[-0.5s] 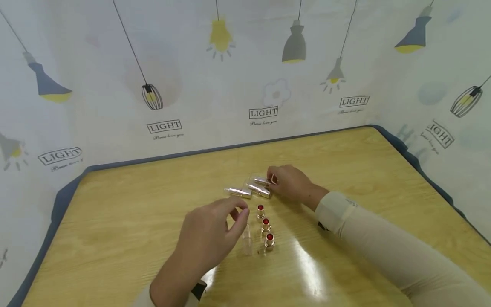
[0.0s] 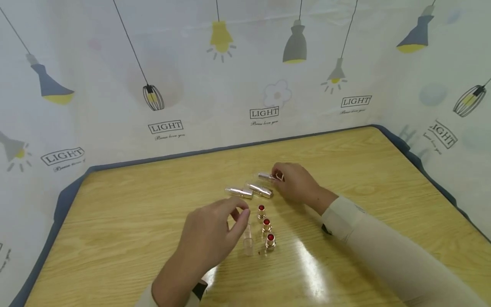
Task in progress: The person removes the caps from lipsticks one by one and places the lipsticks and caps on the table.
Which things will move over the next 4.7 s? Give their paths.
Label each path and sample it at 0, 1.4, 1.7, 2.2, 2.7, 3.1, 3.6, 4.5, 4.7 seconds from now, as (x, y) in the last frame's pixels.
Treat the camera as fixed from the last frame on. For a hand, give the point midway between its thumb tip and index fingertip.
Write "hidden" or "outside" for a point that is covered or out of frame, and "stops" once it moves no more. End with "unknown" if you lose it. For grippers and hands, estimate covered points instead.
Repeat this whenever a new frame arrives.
red lipstick in metallic tube: (273, 178) (268, 220) (272, 226) (279, 224) (278, 230) (278, 228) (280, 225) (280, 229) (279, 230)
clear lipstick cap: (265, 176) (256, 219) (259, 226) (256, 223) (248, 231) (235, 245) (239, 259) (248, 266) (249, 264)
left hand: (249, 209) (258, 220) (262, 226) (258, 226) (249, 232) (239, 245) (244, 258) (251, 264) (251, 263)
right hand: (271, 179) (268, 223) (270, 228) (276, 226) (275, 232) stops

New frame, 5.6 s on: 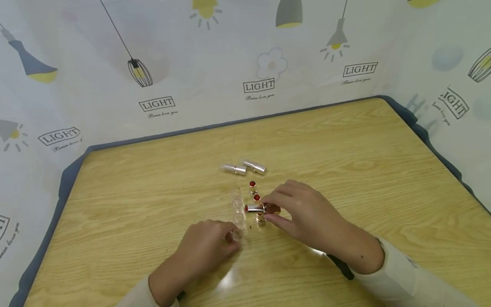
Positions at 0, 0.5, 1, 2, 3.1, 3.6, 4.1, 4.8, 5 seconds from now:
red lipstick in metallic tube: (262, 208) (259, 230) (266, 238) (265, 231) stops
red lipstick in metallic tube: (256, 167) (256, 167) (256, 167) (256, 167) (254, 168) (257, 167) (247, 170) (244, 203) (242, 206)
clear lipstick cap: (249, 164) (249, 164) (249, 164) (249, 164) (246, 165) (249, 165) (237, 170) (229, 205) (228, 209)
left hand: (239, 236) (230, 234) (231, 217) (233, 215) (236, 218) (236, 218) (228, 194) (236, 205) (239, 206)
right hand: (262, 209) (259, 232) (264, 237) (267, 231) (254, 167) (256, 166) (252, 172) (249, 202) (247, 204)

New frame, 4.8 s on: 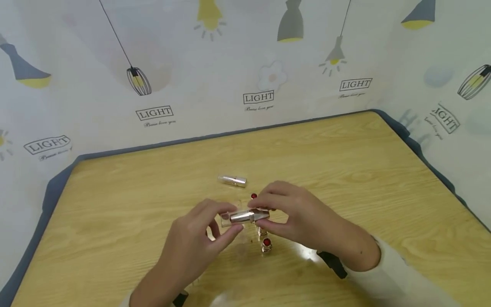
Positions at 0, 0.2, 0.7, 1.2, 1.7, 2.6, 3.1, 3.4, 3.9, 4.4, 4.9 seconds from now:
red lipstick in metallic tube: (250, 216) (249, 219) (250, 223) (258, 212) (260, 204) (264, 187) (267, 181) (269, 182) (274, 181) (271, 181) (267, 184)
clear lipstick cap: (236, 218) (234, 222) (236, 224) (225, 216) (216, 203) (210, 195) (216, 193) (233, 192) stops
left hand: (241, 218) (244, 219) (246, 222) (237, 214) (227, 200) (217, 192) (223, 194) (234, 191) (239, 194) (234, 190) (231, 186)
right hand: (255, 214) (253, 217) (252, 223) (261, 216) (263, 207) (266, 190) (268, 186) (269, 187) (272, 187) (270, 186) (267, 188)

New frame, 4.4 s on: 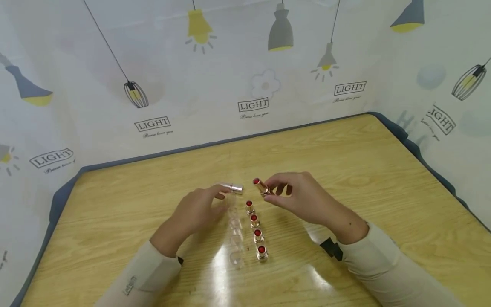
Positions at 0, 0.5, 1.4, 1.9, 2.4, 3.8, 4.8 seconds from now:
red lipstick in metallic tube: (262, 187) (259, 190) (250, 193) (242, 194) stops
red lipstick in metallic tube: (233, 188) (233, 188) (233, 188) (233, 188) (233, 188) (250, 176) (241, 214)
clear lipstick cap: (226, 186) (226, 186) (226, 186) (226, 186) (226, 186) (242, 175) (231, 213)
left hand: (230, 196) (226, 193) (225, 198) (215, 194) (212, 194) (215, 198) (233, 211)
right hand: (263, 192) (261, 194) (253, 196) (248, 197) (246, 183) (256, 176) (251, 215)

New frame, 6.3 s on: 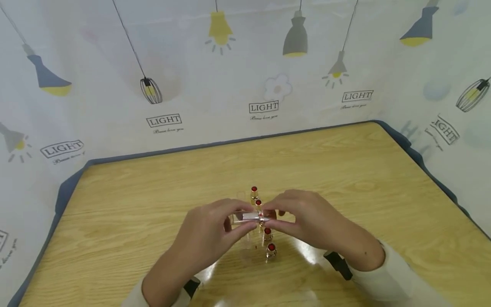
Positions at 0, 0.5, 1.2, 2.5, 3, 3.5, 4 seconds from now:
red lipstick in metallic tube: (259, 217) (272, 197) (277, 190) (283, 186) (282, 177) (263, 179) (256, 181)
clear lipstick cap: (245, 217) (228, 199) (221, 173) (237, 188) stops
left hand: (254, 215) (239, 196) (231, 173) (240, 186) (227, 192) (219, 200) (218, 207)
right hand: (265, 215) (273, 200) (274, 197) (275, 198) (277, 186) (261, 185) (256, 186)

